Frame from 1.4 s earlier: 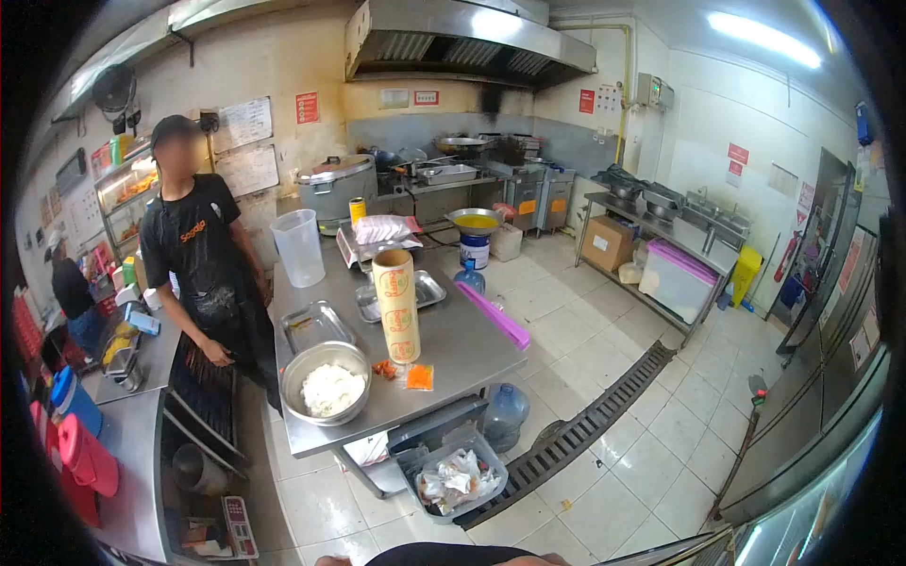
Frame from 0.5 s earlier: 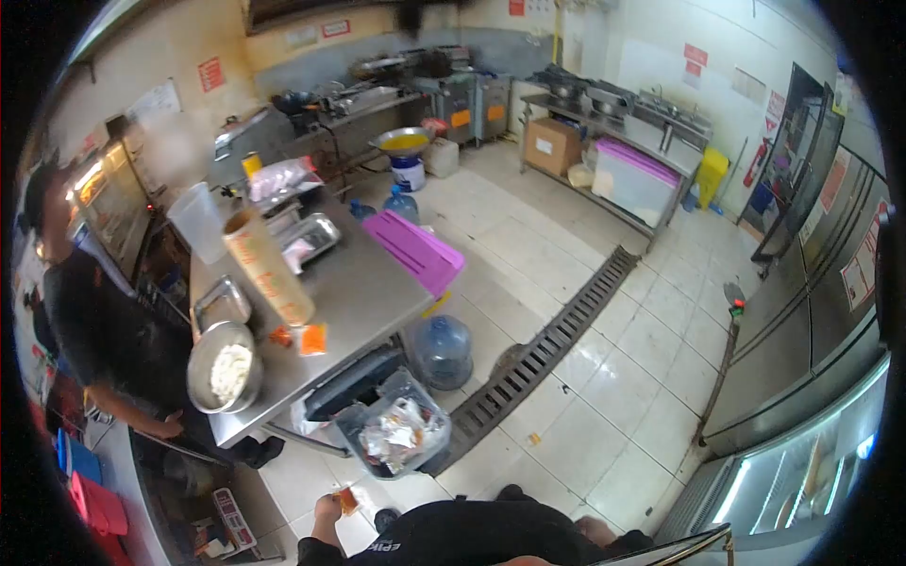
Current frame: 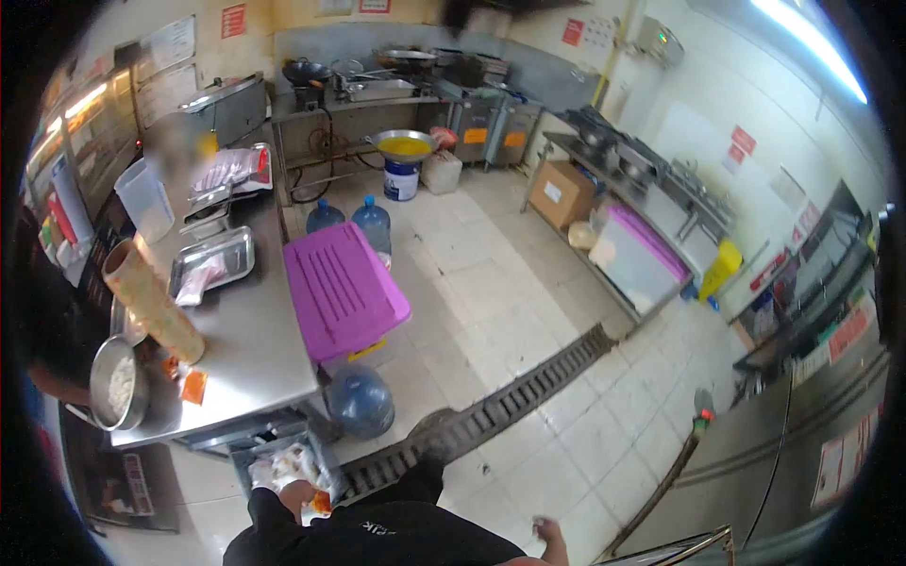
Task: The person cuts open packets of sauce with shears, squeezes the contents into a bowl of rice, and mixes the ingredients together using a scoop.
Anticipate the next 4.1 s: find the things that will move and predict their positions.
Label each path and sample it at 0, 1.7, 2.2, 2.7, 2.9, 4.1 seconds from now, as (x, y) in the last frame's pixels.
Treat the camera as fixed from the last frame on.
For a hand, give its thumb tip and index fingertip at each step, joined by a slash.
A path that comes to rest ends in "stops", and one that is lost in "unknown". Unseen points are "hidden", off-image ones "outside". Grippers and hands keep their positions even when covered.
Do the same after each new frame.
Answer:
black-handled shears: hidden hidden hidden (335, 104) (342, 106) (507, 190)
red-orange sauce packet: (320, 502) (345, 189) (364, 179) (382, 169) (388, 167) (588, 183)
left hand: (312, 503)/(313, 503) (350, 189)/(348, 193) unknown
right hand: (534, 523)/(536, 519) (416, 166)/(417, 169) unknown

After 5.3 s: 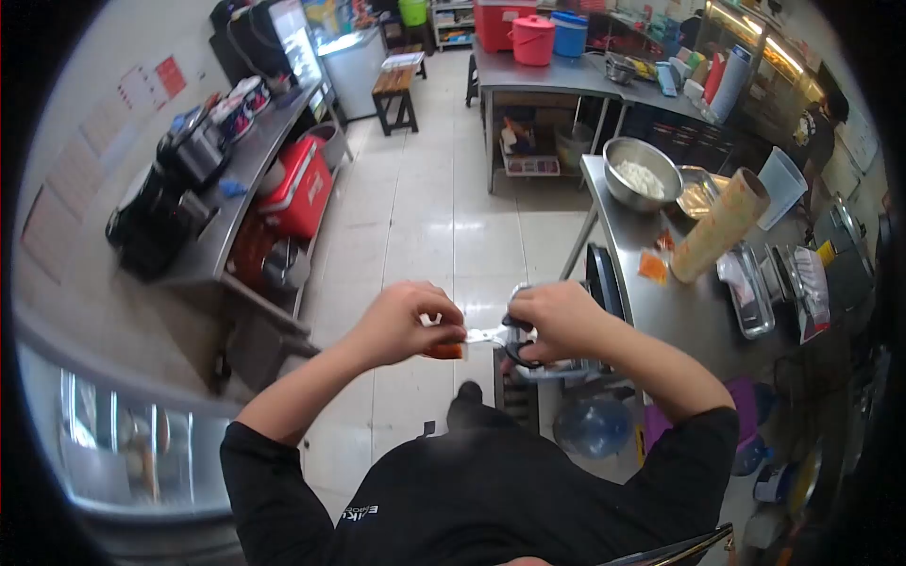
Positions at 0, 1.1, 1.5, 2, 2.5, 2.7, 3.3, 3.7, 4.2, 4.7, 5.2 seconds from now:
black-handled shears: (501, 337) (558, 261) (670, 335) stops
red-orange sauce packet: (444, 350) (556, 198) (608, 182) (648, 133) (650, 146) (653, 148) (647, 148) (647, 139) (653, 136) (647, 137) (648, 146)
left hand: (461, 336)/(458, 327) (576, 210)/(577, 211) (621, 195)/(620, 196) (671, 132)/(673, 135) (661, 139)/(659, 141) (659, 144)/(658, 146) (652, 141)/(652, 144) (650, 136)/(656, 135) (653, 140)/(657, 142) (651, 141)/(654, 145) (655, 149)/(658, 154)
right hand: (525, 350)/(531, 326) (538, 260)/(573, 265) (662, 339)/(664, 345) (637, 152)/(654, 147) (656, 168)/(657, 170) (659, 166)/(660, 173) (650, 169)/(658, 169) (656, 165)/(660, 165) (661, 151)/(664, 151) (660, 144)/(660, 149) (654, 149)/(655, 159)

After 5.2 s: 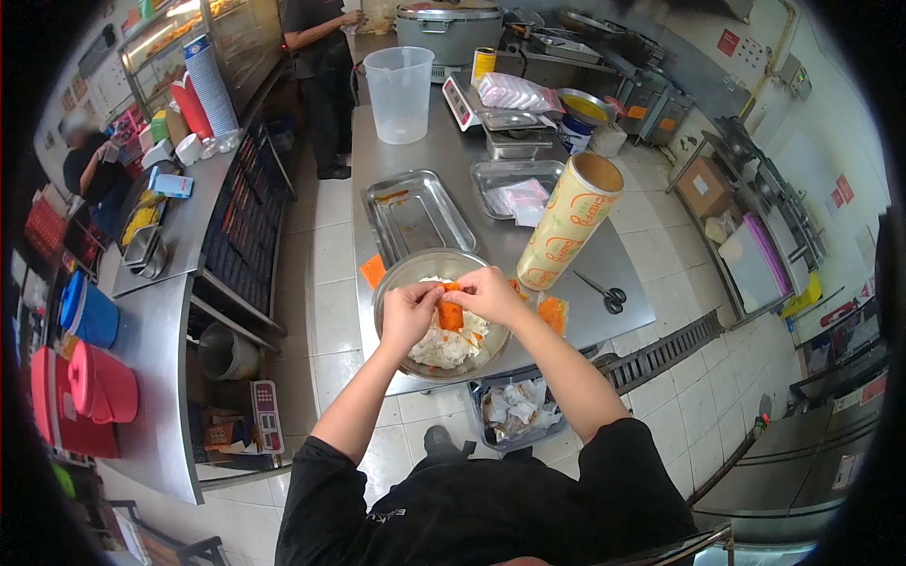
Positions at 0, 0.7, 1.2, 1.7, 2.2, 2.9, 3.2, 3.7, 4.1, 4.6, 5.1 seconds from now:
red-orange sauce packet: (450, 308) (451, 297) (447, 301) (478, 284) (595, 394) (573, 386) hidden hidden hidden hidden hidden
red-orange sauce packet: (517, 289) (517, 289) (517, 289) (517, 289) (517, 289) (529, 333) (593, 383) (633, 412) (610, 392) (636, 407) (669, 419)
bright orange sauce packet: (552, 313) (552, 313) (552, 313) (552, 313) (552, 313) (559, 351) (597, 405) (613, 432) (663, 416) (690, 399) (639, 443)
left hand: (440, 292)/(440, 288) (438, 282)/(437, 277) (436, 293)/(438, 284) (361, 341)/(347, 319) (495, 412)/(490, 401) (540, 368)/(542, 342) (587, 380)/(588, 371) (627, 408)/(627, 402) (615, 374)/(612, 378) (639, 378)/(636, 355) (674, 416)/(672, 410)
right hand: (447, 296)/(461, 299) (456, 303)/(460, 295) (448, 298)/(452, 293) (493, 284)/(492, 278) (606, 395)/(607, 393) (584, 356)/(582, 344) (621, 403)/(615, 395) (648, 430)/(647, 422) (687, 423)/(684, 413) (716, 409)/(712, 374) (677, 437)/(680, 422)

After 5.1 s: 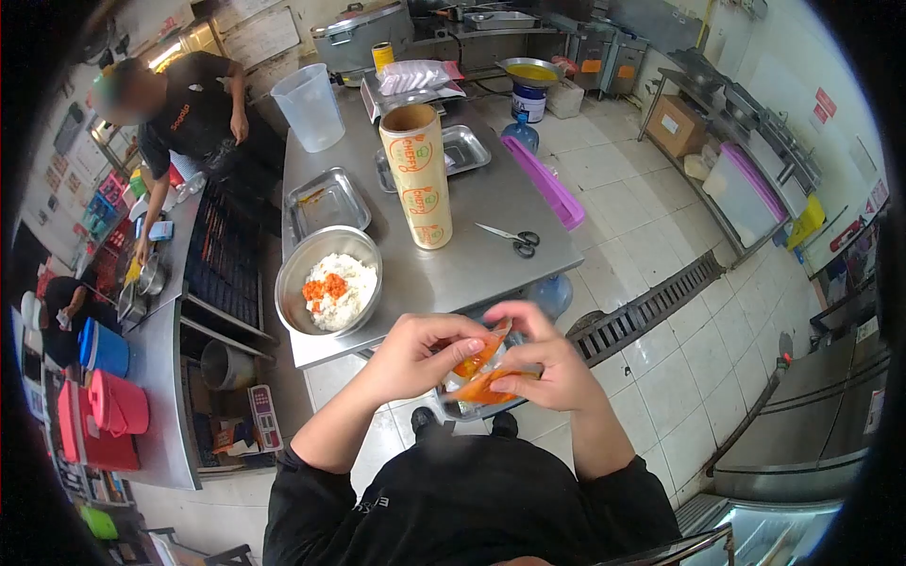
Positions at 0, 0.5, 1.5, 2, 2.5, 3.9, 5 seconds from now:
black-handled shears: (515, 239) (515, 239) (508, 235) (463, 260) (508, 281) (535, 345) (521, 365)
red-orange sauce packet: (481, 351) (497, 340) (311, 287) (357, 273) (436, 282) (509, 356) (509, 368)
bright orange sauce packet: (486, 388) (493, 367) (318, 295) (369, 280) (440, 299) (507, 361) (506, 374)
left hand: (475, 345)/(483, 339) (477, 363)/(475, 341) (299, 289)/(300, 281) (340, 263)/(346, 252) (428, 278)/(435, 271) (516, 347)/(523, 327) (503, 368)/(505, 365)
right hand: (498, 376)/(498, 356) (498, 353)/(505, 348) (523, 250)/(529, 241) (484, 290)/(499, 241) (531, 317)/(558, 270) (549, 364)/(563, 349) (527, 390)/(544, 378)

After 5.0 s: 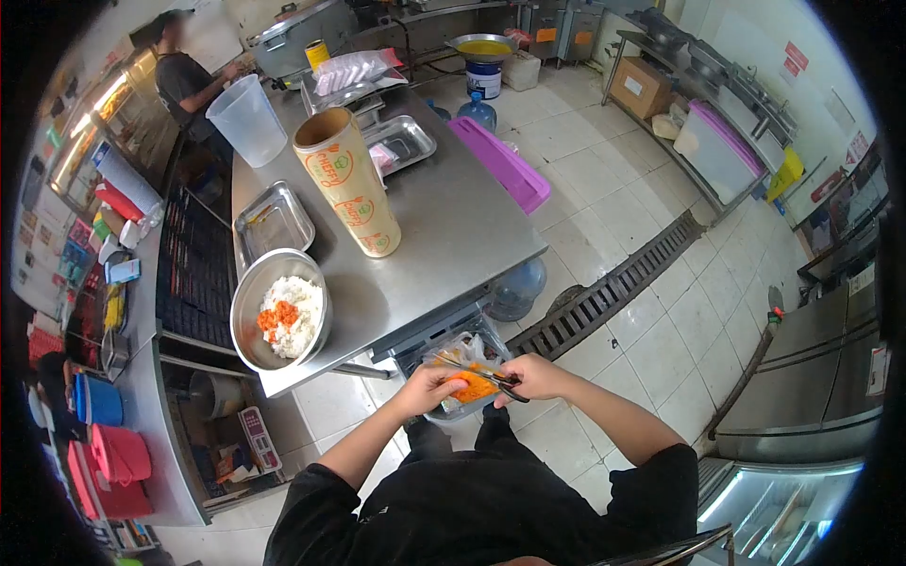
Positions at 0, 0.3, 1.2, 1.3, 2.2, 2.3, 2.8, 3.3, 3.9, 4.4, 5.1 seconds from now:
black-handled shears: (486, 376) (488, 381) (511, 368) (506, 363) (281, 227) (284, 225) (280, 235) stops
red-orange sauce packet: (471, 383) (475, 388) (480, 404) (473, 398) (271, 398) (253, 389) (243, 319) (263, 312) (254, 317) stops
bright orange sauce packet: (471, 386) (476, 391) (480, 406) (473, 401) (273, 401) (255, 391) (245, 321) (264, 312) (256, 317) (260, 311) (253, 308)
left hand: (465, 384)/(468, 379) (469, 390)/(471, 383) (473, 400)/(473, 395) (462, 399)/(463, 395) (249, 404)/(269, 399) (232, 395)/(252, 391) (233, 332)/(248, 325) (280, 311)/(285, 304) (270, 311)/(274, 302) (271, 318)/(271, 309) (270, 315)/(275, 320)
right hand: (492, 407)/(512, 389) (494, 408)/(513, 388) (499, 377)/(512, 379) (499, 377)/(517, 375) (287, 243)/(292, 226) (281, 239)/(286, 224) (246, 324)/(247, 311) (264, 308)/(265, 303) (256, 330)/(257, 325) (262, 318)/(274, 316) (257, 324)/(262, 319)

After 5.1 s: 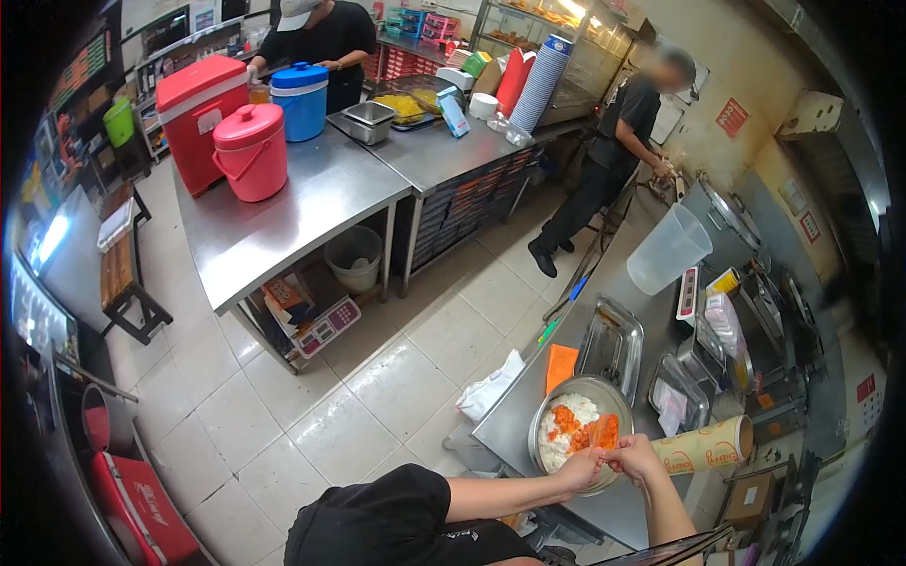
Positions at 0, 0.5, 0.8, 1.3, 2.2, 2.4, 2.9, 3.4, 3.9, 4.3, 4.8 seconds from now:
red-orange sauce packet: (600, 434) (594, 436) (597, 437) (596, 443) (609, 442) (611, 441) (613, 430) (637, 477) hidden hidden hidden
bright orange sauce packet: (604, 434) (597, 436) (599, 438) (599, 444) (609, 444) (611, 442) (613, 430) (637, 477) hidden hidden hidden
steel bowl of rice: (580, 432) (580, 432) (580, 432) (580, 432) (580, 432) (580, 432) (580, 432) (580, 432) (580, 432) (580, 432) (564, 464)
left hand: (600, 450)/(602, 462) (597, 460)/(595, 469) (594, 459)/(594, 468) (600, 510)/(606, 515) (489, 467)/(498, 464) (485, 463)/(493, 460) (482, 460)/(489, 457) (512, 440)/(512, 430) (417, 506)/(419, 492) (496, 455)/(502, 439) (524, 469)/(522, 440)
right hand: (598, 451)/(606, 456) (595, 445)/(599, 452) (589, 449)/(594, 460) (602, 458)/(607, 460) (622, 455)/(621, 448) (626, 452)/(625, 448) (619, 448)/(624, 435) (633, 484)/(642, 472) unknown

